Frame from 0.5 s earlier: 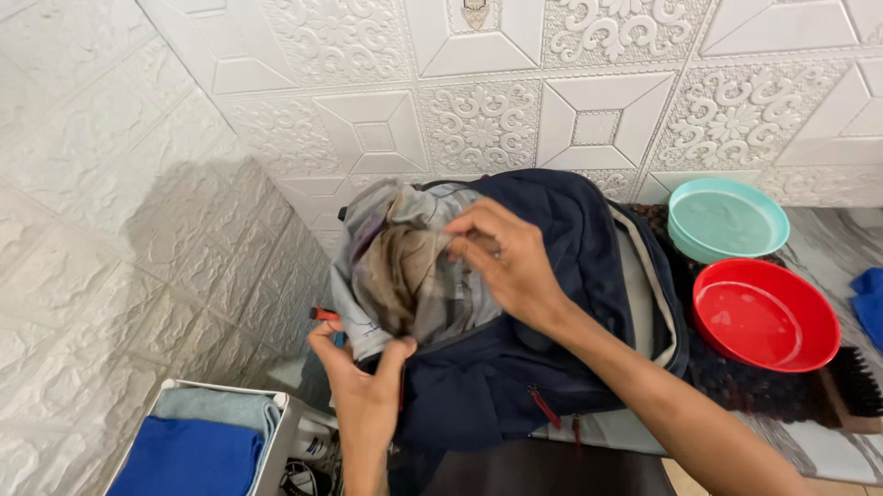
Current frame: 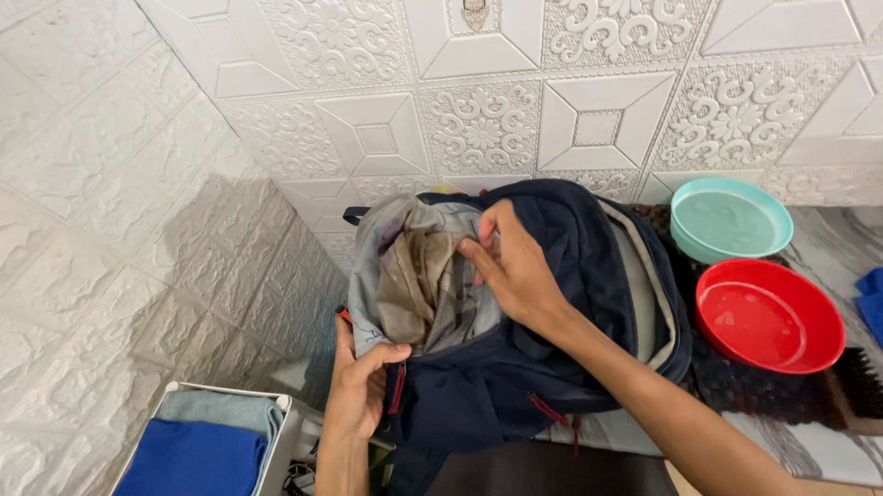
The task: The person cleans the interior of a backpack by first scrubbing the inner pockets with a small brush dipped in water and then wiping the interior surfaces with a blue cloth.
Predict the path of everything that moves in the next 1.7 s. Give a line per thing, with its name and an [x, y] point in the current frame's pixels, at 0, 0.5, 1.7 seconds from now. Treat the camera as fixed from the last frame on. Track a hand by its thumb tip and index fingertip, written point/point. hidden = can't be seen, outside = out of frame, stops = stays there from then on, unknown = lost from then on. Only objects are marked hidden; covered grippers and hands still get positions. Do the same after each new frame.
left hand: [405, 355]/[377, 312] [392, 375]/[380, 323] [388, 370]/[393, 311]
right hand: [466, 248]/[489, 249] [453, 363]/[463, 347] [473, 348]/[490, 355]

